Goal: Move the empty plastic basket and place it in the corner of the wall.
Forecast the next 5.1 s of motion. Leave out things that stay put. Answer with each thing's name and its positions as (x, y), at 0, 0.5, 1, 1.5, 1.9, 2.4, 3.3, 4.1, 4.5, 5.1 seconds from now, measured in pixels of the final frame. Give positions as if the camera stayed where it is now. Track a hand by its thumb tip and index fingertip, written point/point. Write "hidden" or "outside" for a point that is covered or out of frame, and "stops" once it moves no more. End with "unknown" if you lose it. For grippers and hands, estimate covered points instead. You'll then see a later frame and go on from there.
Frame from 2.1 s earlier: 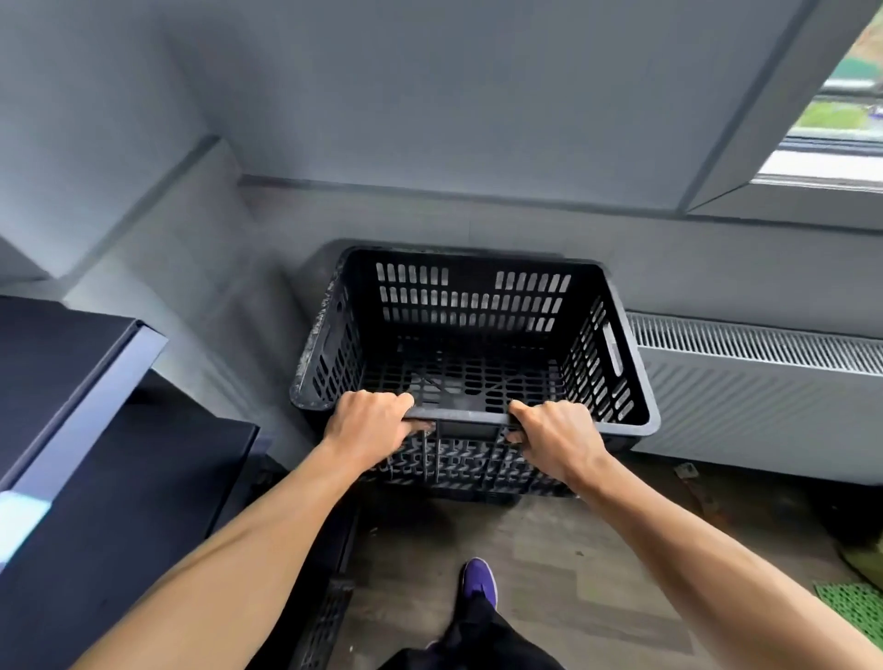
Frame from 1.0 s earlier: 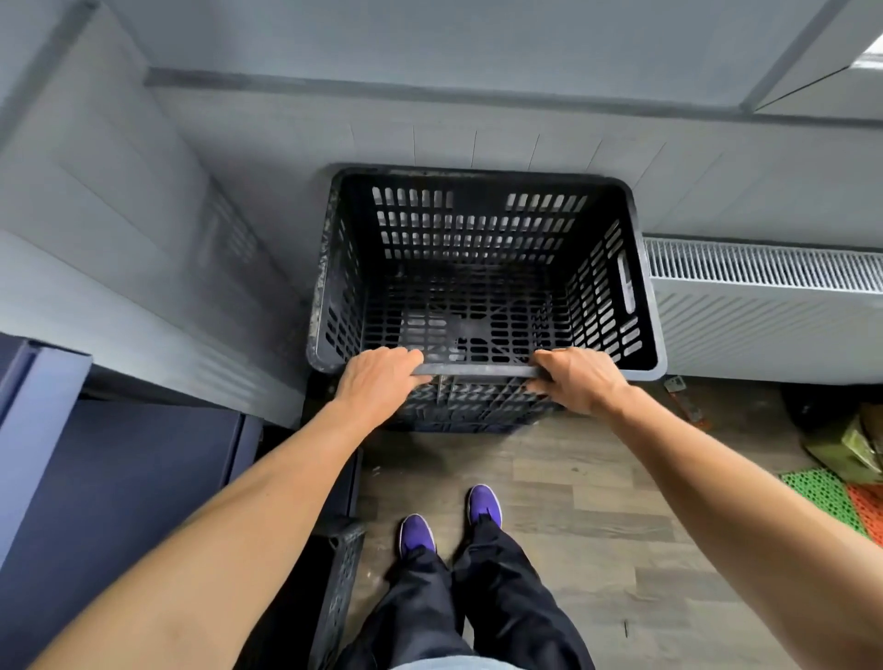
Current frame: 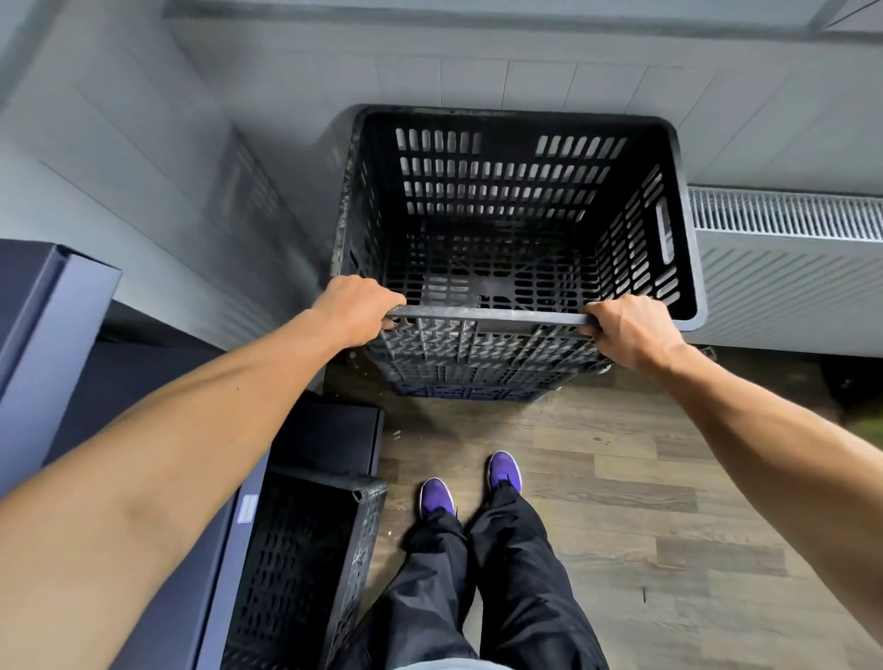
black plastic basket with rounded corners: (508, 249) (497, 246) (497, 249) (493, 247) (495, 248) (490, 251) (489, 256) (488, 259) (494, 255) (496, 244)
left hand: (390, 314)/(397, 300) (380, 313)/(390, 298) (411, 328)/(407, 307) (413, 322)/(404, 315) (418, 299)/(409, 292) (347, 286)/(323, 218) (343, 246)/(320, 242) (344, 243)/(331, 241) (356, 250)/(325, 229) (390, 324)/(350, 280)
right hand: (589, 324)/(595, 321) (575, 320)/(594, 314) (618, 324)/(617, 321) (623, 320)/(607, 311) (588, 326)/(601, 312) (680, 282)/(660, 256) (671, 268)/(661, 244) (671, 283)/(645, 258) (664, 288)/(653, 260) (549, 310)/(552, 297)

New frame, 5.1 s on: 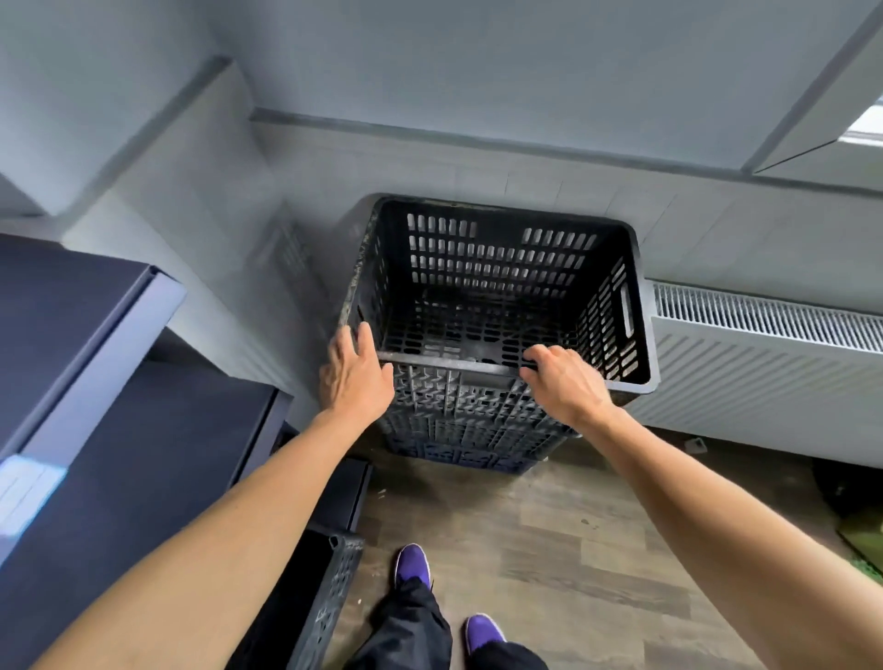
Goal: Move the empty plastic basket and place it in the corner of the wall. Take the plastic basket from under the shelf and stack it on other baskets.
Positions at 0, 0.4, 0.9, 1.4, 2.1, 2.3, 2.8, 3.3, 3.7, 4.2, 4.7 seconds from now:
black plastic basket with rounded corners: (494, 315) (487, 390) stops
black plastic basket with emblem and corner sockets: (301, 597) (301, 597) (301, 597) (301, 597) (301, 597) (301, 597) (238, 608) (281, 618) (337, 620) (428, 635) (495, 587)
left hand: (388, 363)/(360, 323) (427, 431)/(394, 389) (332, 621)/(299, 591) outside outside outside outside outside outside outside outside
right hand: (524, 366)/(529, 356) (504, 415)/(487, 389) (404, 558)/(382, 530) outside/(346, 647) outside/(329, 659) (342, 659)/(318, 636) (324, 632)/(295, 617) (327, 665)/(329, 625) outside outside outside

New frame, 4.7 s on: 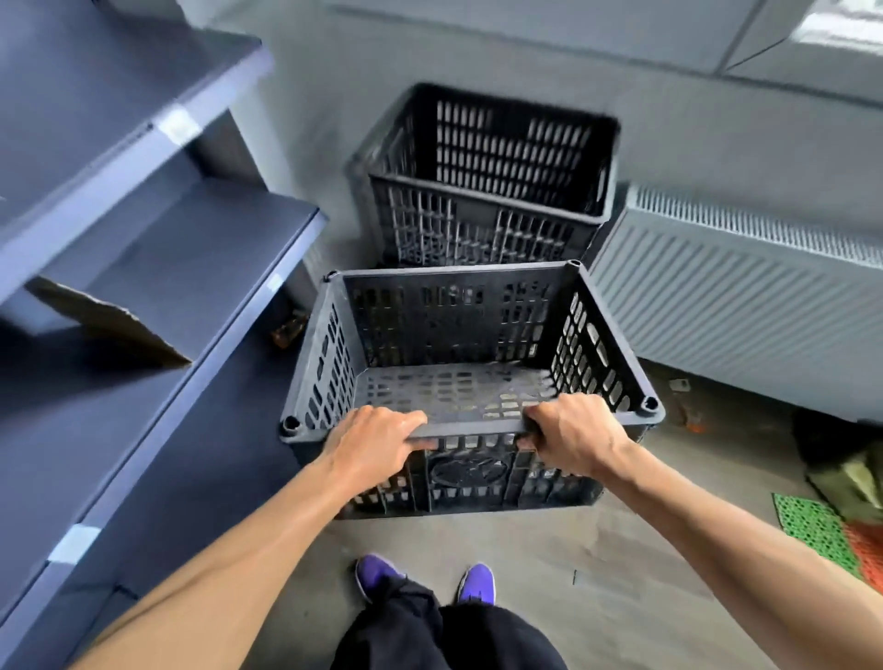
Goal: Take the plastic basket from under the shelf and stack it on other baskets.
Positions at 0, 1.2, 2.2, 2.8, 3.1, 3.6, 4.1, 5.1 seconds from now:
black plastic basket with emblem and corner sockets: (462, 380) (451, 180) (510, 39) (523, 20) (512, 15) (507, 6) (503, 4) (501, 9)
left hand: (421, 437)/(418, 426) (373, 251)/(346, 225) (454, 88)/(435, 71) (475, 54)/(455, 45) (473, 35)/(464, 24) (468, 30)/(458, 28) (470, 21)/(444, 34) (468, 15)/(445, 30)
right hand: (519, 431)/(534, 425) (533, 270)/(550, 254) (564, 100)/(582, 97) (564, 68)/(585, 67) (559, 53)/(573, 49) (545, 55)/(576, 42) (532, 60)/(573, 44) (532, 55)/(571, 41)

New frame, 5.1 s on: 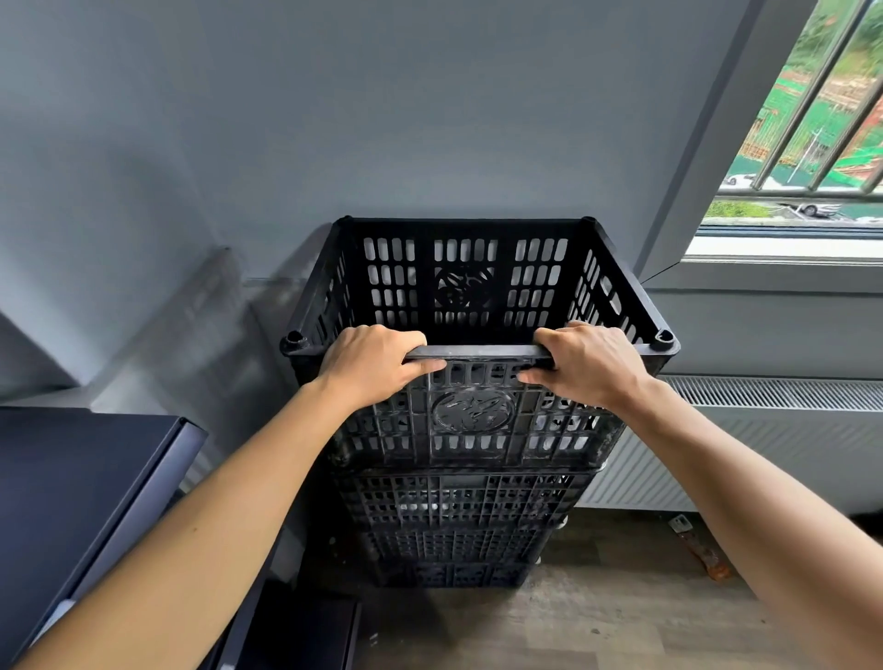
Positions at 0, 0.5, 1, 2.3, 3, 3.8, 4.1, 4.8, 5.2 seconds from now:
black plastic basket with emblem and corner sockets: (472, 338) (474, 337) (467, 334) (470, 340) (486, 328) (483, 331) (474, 336) stops
left hand: (442, 356)/(412, 360) (387, 368)/(379, 341) (347, 356)/(345, 354) (508, 359)/(460, 357) (511, 355)/(457, 360) (376, 296)/(366, 266) (355, 276)/(335, 235) (337, 279)/(333, 232) (362, 284)/(331, 238)
right hand: (517, 374)/(553, 356) (439, 369)/(454, 343) (366, 367)/(392, 358) (546, 369)/(595, 361) (547, 365)/(596, 361) (578, 301)/(580, 288) (585, 295)/(585, 256) (602, 289)/(590, 241) (594, 281)/(588, 247)

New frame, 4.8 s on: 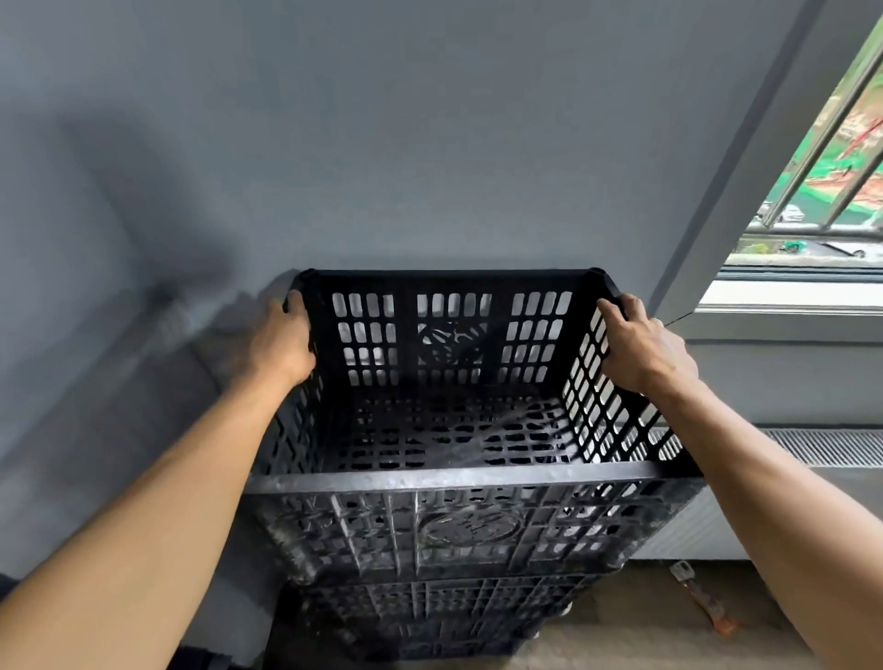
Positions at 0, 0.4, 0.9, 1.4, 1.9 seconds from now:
black plastic basket with emblem and corner sockets: (462, 421) (464, 431) (471, 442) (480, 451) (491, 462)
left hand: (297, 352)/(291, 293) (327, 360)/(288, 303) (434, 411)/(424, 383) (518, 493)/(492, 454) (511, 499)/(493, 458)
right hand: (619, 362)/(603, 302) (612, 356)/(602, 311) (539, 399)/(561, 394) (505, 466)/(555, 495) (528, 495)/(511, 466)

